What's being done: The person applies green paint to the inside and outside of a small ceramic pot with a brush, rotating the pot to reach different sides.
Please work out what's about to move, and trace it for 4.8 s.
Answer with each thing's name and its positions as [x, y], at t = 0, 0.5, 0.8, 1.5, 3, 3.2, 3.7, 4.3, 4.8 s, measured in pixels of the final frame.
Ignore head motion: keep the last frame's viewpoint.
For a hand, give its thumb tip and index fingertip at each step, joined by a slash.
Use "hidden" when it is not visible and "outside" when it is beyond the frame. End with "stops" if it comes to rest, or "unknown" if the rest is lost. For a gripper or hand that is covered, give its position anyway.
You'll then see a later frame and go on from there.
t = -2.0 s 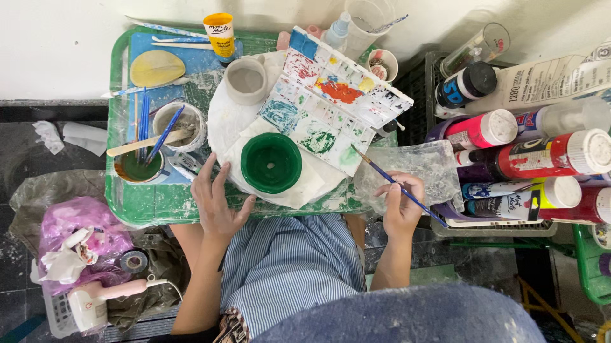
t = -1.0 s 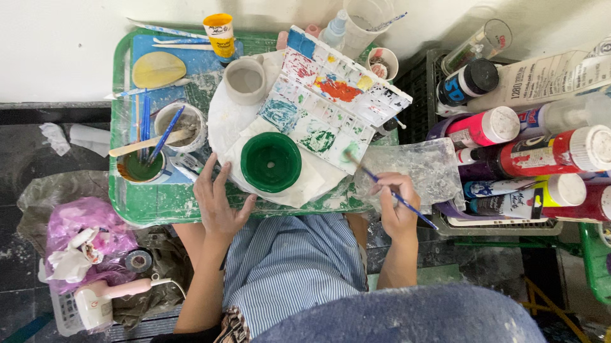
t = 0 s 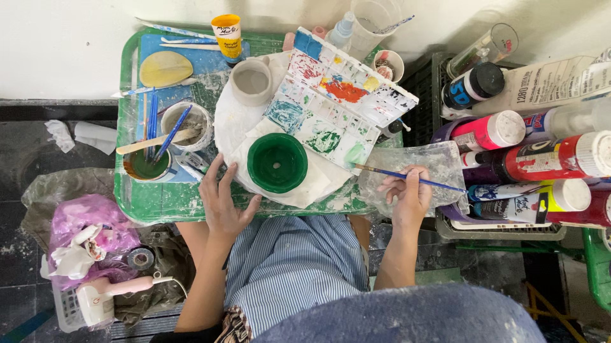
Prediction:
blue paintbrush: [409, 178] [407, 169] [365, 176] [329, 173] [325, 173] [338, 158] [336, 150] [338, 153] [343, 160]
white round turntable: [284, 129] [284, 129] [284, 129] [284, 129] [282, 123] [282, 122] [284, 120] stops
green ceramic pot: [277, 163] [277, 163] [277, 163] [277, 163] [279, 162] [280, 162] [287, 161] [291, 161] [292, 158]
white folding paint palette: [336, 101] [336, 101] [336, 101] [336, 101] [336, 97] [335, 96] [335, 92] [330, 86] [324, 82]
grey clay mug: [251, 81] [251, 81] [251, 81] [251, 81] [250, 83] [249, 85] [248, 86] [241, 90] [236, 93]
left hand: [259, 193]/[233, 164] [260, 194]/[236, 166] [261, 195]/[236, 168] [260, 195]/[235, 167] [262, 196]/[239, 169] [263, 196]/[240, 170] [262, 198]/[247, 174] [264, 201]/[255, 181] [260, 196]/[252, 182]
right hand: [416, 170]/[405, 174] [418, 166]/[410, 165] [360, 173]/[364, 171] [318, 171]/[322, 167] [308, 177]/[306, 177] [321, 165]/[318, 165] [320, 148]/[323, 146] [321, 150]/[325, 150] [315, 161]/[321, 156]

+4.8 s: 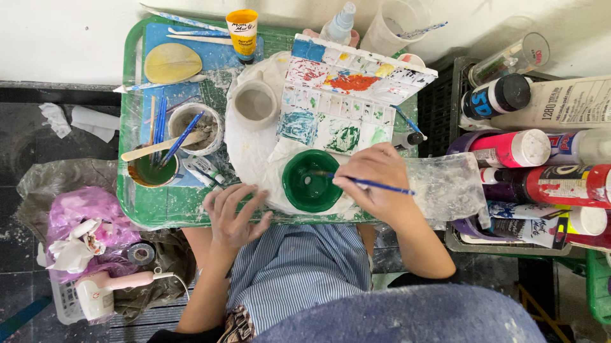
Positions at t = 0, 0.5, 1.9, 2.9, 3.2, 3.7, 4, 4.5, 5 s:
blue paintbrush: [366, 183] [357, 189] [365, 186] [364, 186] [361, 191] [358, 192] [372, 185] [368, 182] [359, 171]
left hand: [271, 208]/[262, 193] [265, 193]/[259, 177] [266, 198]/[259, 181] [268, 198]/[258, 180] [267, 197]/[258, 180] [268, 198]/[258, 180] [268, 197]/[258, 181] [268, 205]/[257, 181] [269, 199]/[257, 180]
right hand: [335, 181]/[342, 177] [333, 186]/[335, 187] [342, 185]/[347, 181] [344, 186]/[342, 185] [342, 194]/[342, 193] [342, 194]/[345, 191] [347, 185]/[347, 185] [345, 179]/[349, 179] [337, 173]/[340, 170]

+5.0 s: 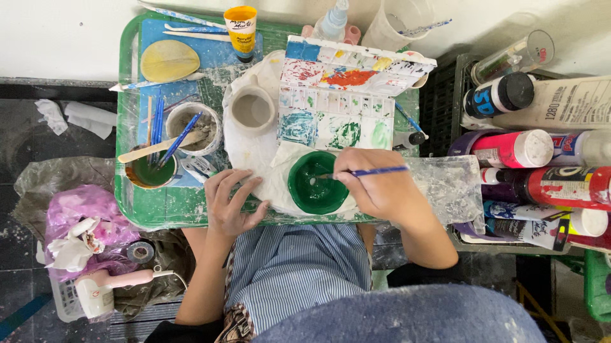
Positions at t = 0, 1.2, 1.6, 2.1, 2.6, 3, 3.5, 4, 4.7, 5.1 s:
blue paintbrush: [361, 172] [362, 176] [355, 145] [363, 157] [361, 163] [352, 165] [366, 186] [345, 220] [361, 203] [373, 194]
right hand: [338, 175]/[342, 171] [342, 180]/[346, 175] [338, 152]/[339, 157] [344, 163]/[344, 162] [345, 170]/[344, 165] [338, 176]/[341, 162] [346, 187]/[348, 175] [347, 218]/[333, 206] [344, 200]/[345, 192] [352, 196]/[354, 189]

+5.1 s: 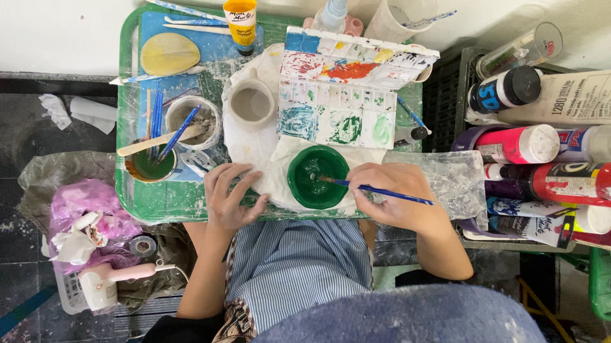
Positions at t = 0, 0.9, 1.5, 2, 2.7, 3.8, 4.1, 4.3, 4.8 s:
blue paintbrush: [374, 190] [369, 177] [358, 179] [353, 182] [411, 166] [374, 159] [369, 187] [374, 196] [351, 182]
right hand: [353, 191]/[355, 184] [350, 183]/[351, 174] [335, 182]/[338, 174] [333, 183]/[337, 178] [388, 160]/[387, 157] [350, 163]/[356, 165] [349, 181]/[351, 177] [351, 193]/[356, 190] [337, 183]/[344, 181]

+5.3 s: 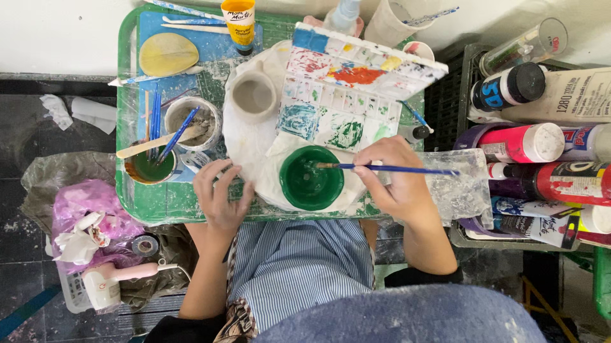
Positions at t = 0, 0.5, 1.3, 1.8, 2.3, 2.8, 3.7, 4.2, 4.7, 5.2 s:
blue paintbrush: [386, 169] [341, 166] [345, 171] [363, 173] [368, 188] [407, 179] [438, 212] [426, 213] [383, 199] [376, 190]
green ceramic pot: [311, 177] [302, 175] [302, 174] [313, 176] [321, 174] [330, 176] [325, 175] [321, 174] [329, 170] [330, 167]
white folding paint palette: [352, 90] [359, 98] [359, 97] [351, 87] [339, 79] [333, 79] [334, 80] [333, 81] [323, 73] [326, 71]
grey clay mug: [253, 94] [262, 83] [261, 83] [252, 94] [246, 107] [245, 119] [244, 114] [242, 114] [240, 127] [242, 122]
left hand: [250, 179]/[236, 168] [248, 176]/[238, 165] [258, 182]/[241, 166] [259, 186]/[239, 171] [258, 184]/[244, 172] [260, 188]/[244, 173] [247, 191]/[239, 174] [283, 206]/[272, 182] [287, 209]/[281, 189] [287, 204]/[283, 188]
right hand: [355, 167]/[360, 163] [317, 168]/[322, 162] [328, 176]/[326, 179] [341, 174]/[342, 174] [348, 187]/[351, 187] [381, 170]/[382, 173] [442, 205]/[443, 205] [419, 207]/[424, 203] [360, 185]/[367, 185] [356, 181]/[360, 179]

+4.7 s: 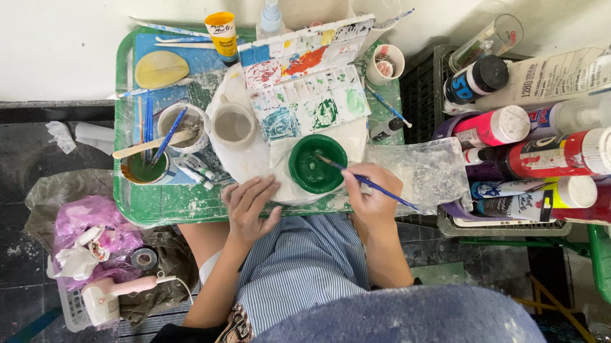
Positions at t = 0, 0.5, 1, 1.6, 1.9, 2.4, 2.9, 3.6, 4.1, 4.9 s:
blue paintbrush: [368, 183] [361, 175] [414, 196] [425, 193] [419, 183] [414, 174] [413, 155] [409, 152] [417, 154] [378, 169]
white folding paint palette: [306, 76] [310, 74] [310, 74] [310, 74] [318, 77] [321, 80] stops
grey clay mug: [233, 125] [235, 121] [235, 121] [235, 121] [237, 110] stops
left hand: [281, 204]/[274, 184] [281, 200]/[277, 184] [280, 198]/[278, 184] [265, 194]/[260, 187] [260, 192]/[249, 178] [272, 196]/[261, 180] stops
right hand: [346, 172]/[352, 171] [341, 168]/[345, 166] [414, 188]/[412, 184] [421, 187]/[425, 184] [419, 183]/[418, 174] [406, 168]/[409, 160] [409, 149]/[402, 149] [417, 148]/[409, 149] [421, 150]/[419, 150] [374, 167]/[378, 161]

